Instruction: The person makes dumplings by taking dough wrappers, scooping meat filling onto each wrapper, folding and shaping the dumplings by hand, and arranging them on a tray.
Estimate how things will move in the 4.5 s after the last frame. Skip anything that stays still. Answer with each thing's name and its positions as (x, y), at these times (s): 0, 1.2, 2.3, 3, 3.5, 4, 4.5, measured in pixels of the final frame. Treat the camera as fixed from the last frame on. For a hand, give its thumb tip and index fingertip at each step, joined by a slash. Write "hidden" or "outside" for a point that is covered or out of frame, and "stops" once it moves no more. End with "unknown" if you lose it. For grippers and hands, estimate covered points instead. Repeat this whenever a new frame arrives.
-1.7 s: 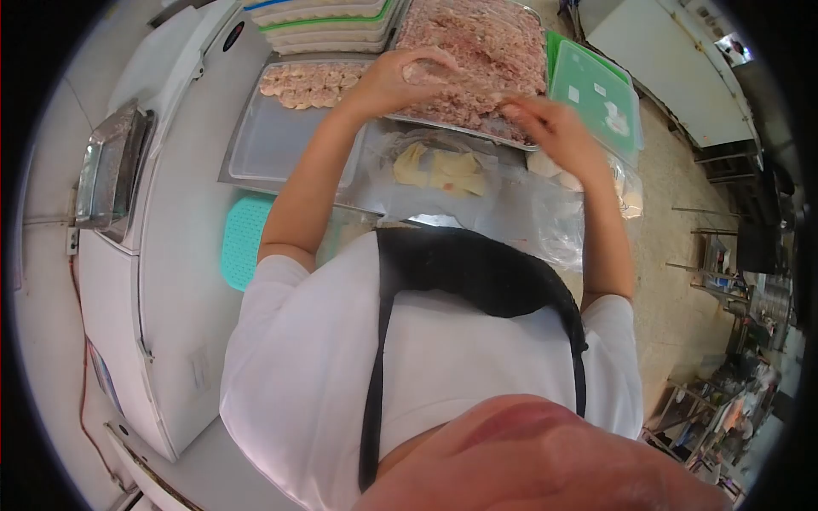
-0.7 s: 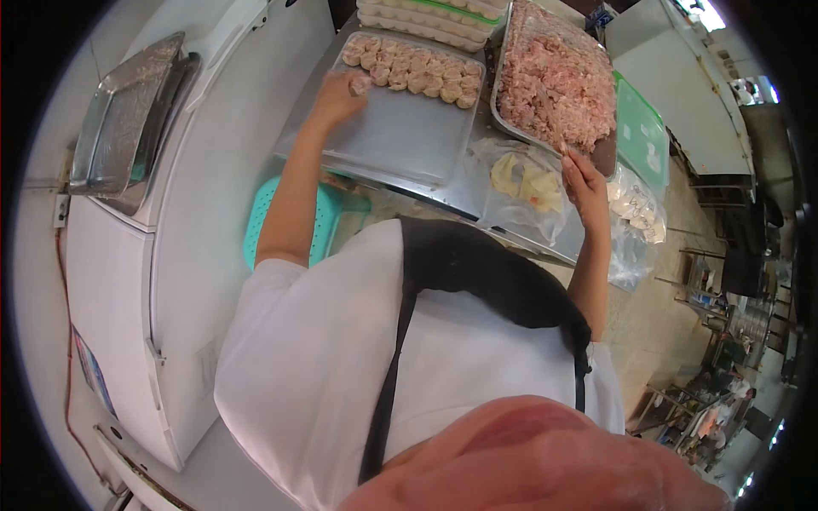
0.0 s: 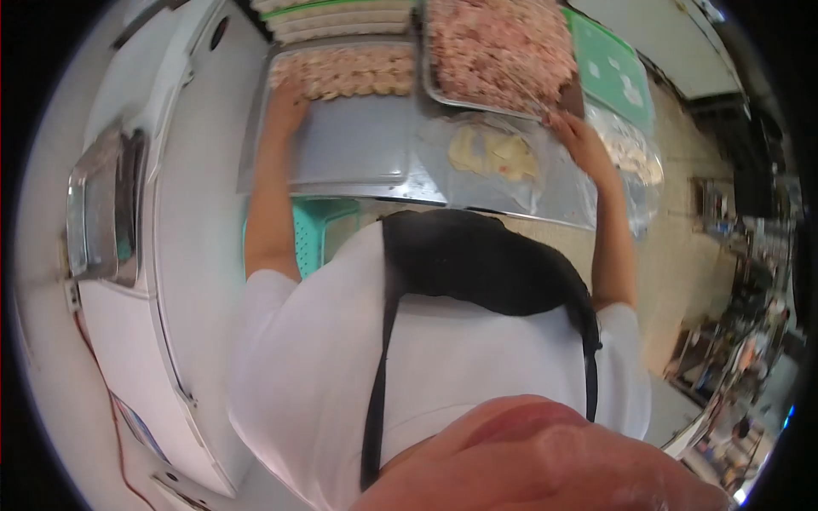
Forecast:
flat filling spatula: (534, 102) (540, 113) (521, 62) (536, 68) (580, 63) (596, 85) (538, 71)
dough wrapper / dumpling: hidden (488, 115) (456, 38) (497, 51) (537, 56) (594, 71) (525, 66)
left hand: (306, 97)/(296, 68) (466, 94)/(467, 93) (445, 43)/(440, 36) (444, 23)/(482, 24) (512, 33)/(506, 25) (579, 94)/(583, 63) (527, 79)/(506, 57)
right hand: (556, 120)/(550, 118) (559, 118)/(556, 116) (534, 63)/(525, 78) (559, 89)/(555, 78) (599, 83)/(586, 76) (614, 102)/(598, 89) (565, 95)/(558, 83)

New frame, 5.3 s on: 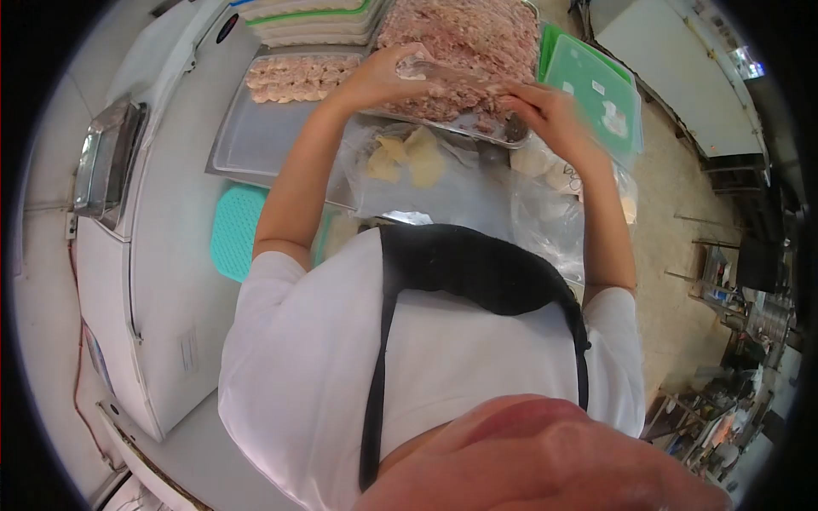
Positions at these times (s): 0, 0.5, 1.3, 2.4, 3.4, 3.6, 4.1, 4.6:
flat filling spatula: (470, 82) (402, 97) (393, 113) (473, 118) (467, 109) (455, 114) (429, 88) (427, 79)
dough wrapper / dumpling: (412, 68) (281, 93) (245, 96) stops
dough wrapper / dumpling: hidden hidden hidden (405, 147) (383, 121) (355, 106) (351, 78) (383, 70)
left hand: (431, 86)/(426, 58) (287, 109)/(282, 82) (246, 103)/(240, 83) (407, 152)/(413, 139) (373, 109)/(372, 111) (348, 101)/(354, 99) (335, 71)/(352, 65) (340, 43)/(394, 48)
right hand: (507, 100)/(502, 86) (413, 110)/(419, 101) (397, 134)/(400, 131) (494, 126)/(494, 124) (479, 106)/(493, 107) (487, 117)/(490, 115) (446, 98)/(453, 101) (451, 97)/(459, 86)

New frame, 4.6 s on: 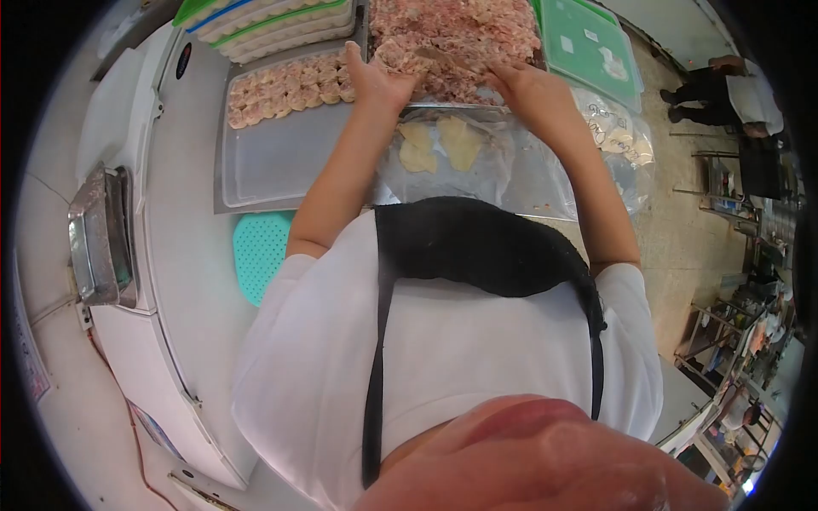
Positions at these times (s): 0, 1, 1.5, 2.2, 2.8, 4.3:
flat filling spatula: (460, 64) (542, 40) (556, 47) (533, 68) (528, 70) (539, 62)
dough wrapper / dumpling: (399, 59) (471, 38) (461, 32) (454, 29) (471, 48) (459, 65)
left hand: (347, 38)/(401, 33) (470, 25)/(464, 15) (490, 39)/(474, 22) (484, 45)/(446, 1) (502, 68)/(493, 52) (496, 81)/(480, 37)
right hand: (493, 80)/(494, 67) (572, 61)/(556, 63) (585, 70)/(578, 53) (555, 75)/(535, 87) (551, 88)/(536, 75) (558, 70)/(550, 58)

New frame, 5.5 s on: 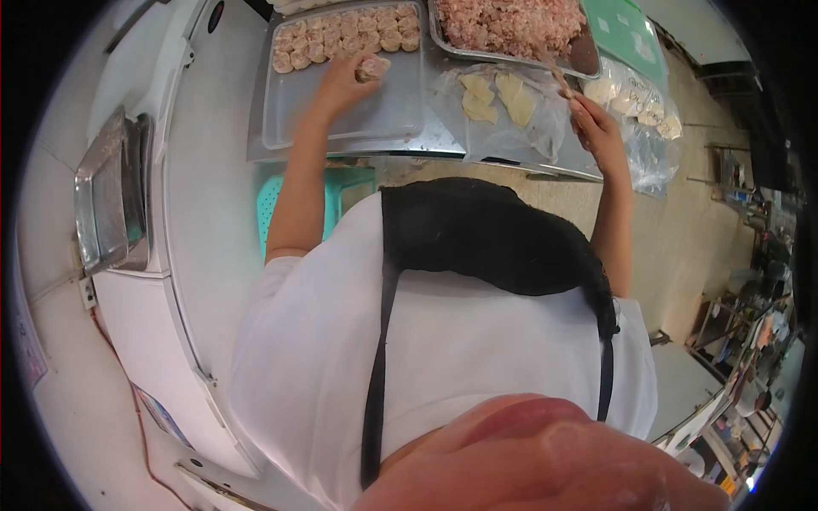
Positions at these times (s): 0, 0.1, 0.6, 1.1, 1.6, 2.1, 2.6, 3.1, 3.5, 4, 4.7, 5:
flat filling spatula: (560, 80) (571, 97) (583, 98) (589, 57) (574, 37) (545, 59) (543, 54) (517, 29) (510, 38) (578, 13) (560, 18) (558, 15)
dough wrapper / dumpling: (373, 68) (386, 67) (409, 51) stops
dough wrapper / dumpling: hidden hidden hidden (519, 102) (519, 102) (519, 102) (513, 97) (477, 83) (485, 71) (512, 20) (525, 20) (514, 21)
left hand: (383, 83)/(373, 60) (396, 79)/(385, 54) (418, 61)/(405, 30) (403, 56)/(398, 31) (519, 88)/(516, 77) (470, 91)/(467, 80) (525, 96)/(520, 89) (474, 65)/(473, 66) (481, 67)/(479, 68) outside (509, 14)/(512, 11) (494, 3)/(496, 2)
right hand: (573, 106)/(563, 100) (584, 127)/(573, 119) (598, 130)/(586, 121) (605, 63)/(611, 66) (590, 38)/(591, 41) (564, 66)/(560, 62) (567, 55)/(568, 61) (525, 31)/(536, 35) (523, 38)/(524, 39) (588, 16)/(571, 13) (555, 24)/(540, 22) (547, 25)/(539, 28)

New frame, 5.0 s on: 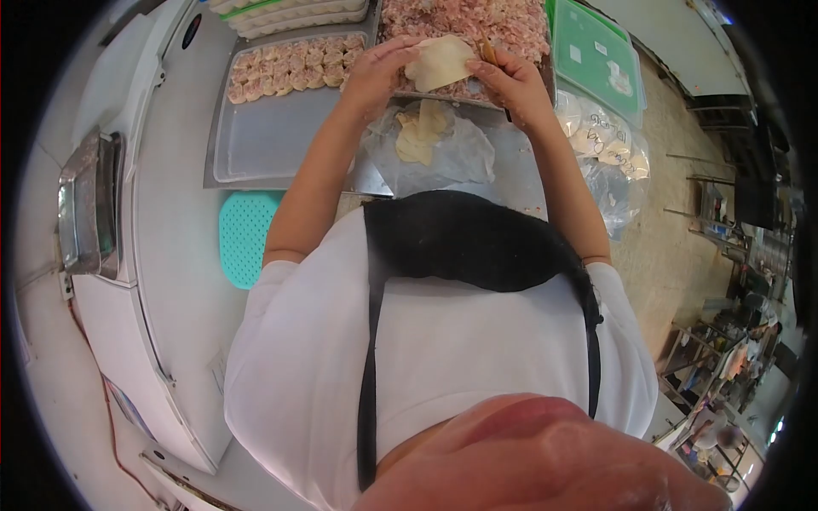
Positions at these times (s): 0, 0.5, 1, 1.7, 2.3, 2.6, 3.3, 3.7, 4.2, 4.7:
flat filling spatula: (489, 54) (489, 54) (513, 60) (472, 56) (531, 34) (557, 75) (531, 66) (536, 68) (417, 73) (486, 100)
dough wrapper / dumpling: (440, 63) (450, 61) (455, 58) (403, 44) (459, 24) (502, 41) (470, 40) (476, 57) (364, 60) (283, 91)
left hand: (414, 46)/(422, 42) (435, 58)/(437, 41) (450, 34)/(454, 15) (356, 20)/(405, 14) (468, 21)/(451, 0) (519, 66)/(528, 30) (499, 68)/(480, 35) (496, 75)/(493, 48) (393, 80)/(385, 51) (288, 100)/(288, 88)
right hand: (473, 67)/(467, 69) (478, 67)/(470, 70) (513, 60)/(496, 67) (500, 80)/(500, 66) (556, 60)/(540, 54) (579, 87)/(560, 78) (554, 80)/(548, 69) (570, 87)/(562, 70) (472, 91)/(465, 67) (497, 122)/(488, 110)

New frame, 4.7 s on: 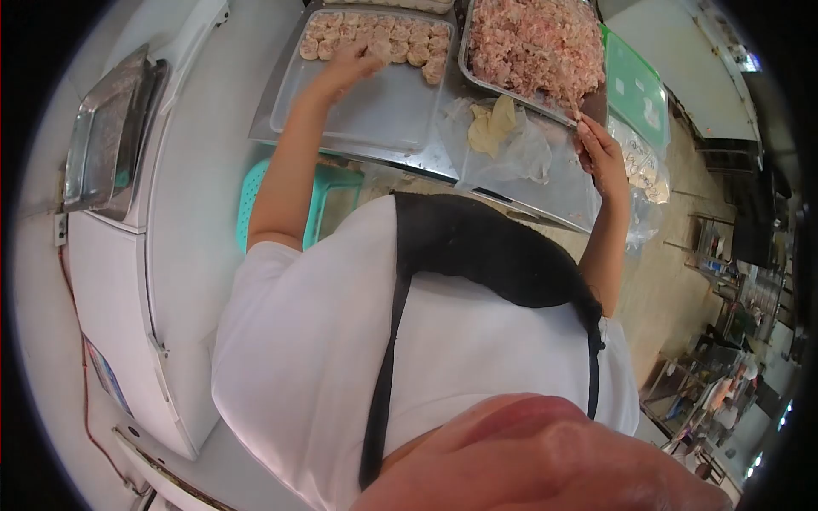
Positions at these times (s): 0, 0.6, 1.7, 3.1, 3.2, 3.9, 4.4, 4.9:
flat filling spatula: (573, 109) (575, 119) (553, 104) (556, 74) (573, 67) (624, 81) (626, 84) (628, 90)
dough wrapper / dumpling: (377, 52) (417, 69) stops
dough wrapper / dumpling: hidden hidden (515, 94) (503, 48) (504, 51) (593, 62) stops
left hand: (385, 62)/(380, 52) (424, 77)/(408, 41) (512, 84)/(518, 81) (457, 16)/(494, 22) (455, 23)/(491, 25) (597, 73)/(592, 39) (577, 21)/(598, 39) (591, 53)/(583, 42)
right hand: (582, 128)/(571, 117) (595, 135)/(587, 137) (568, 114)/(566, 112) (571, 87)/(569, 77) (593, 87)/(590, 79) (642, 99)/(625, 96) (637, 105)/(634, 93) (641, 105)/(632, 96)

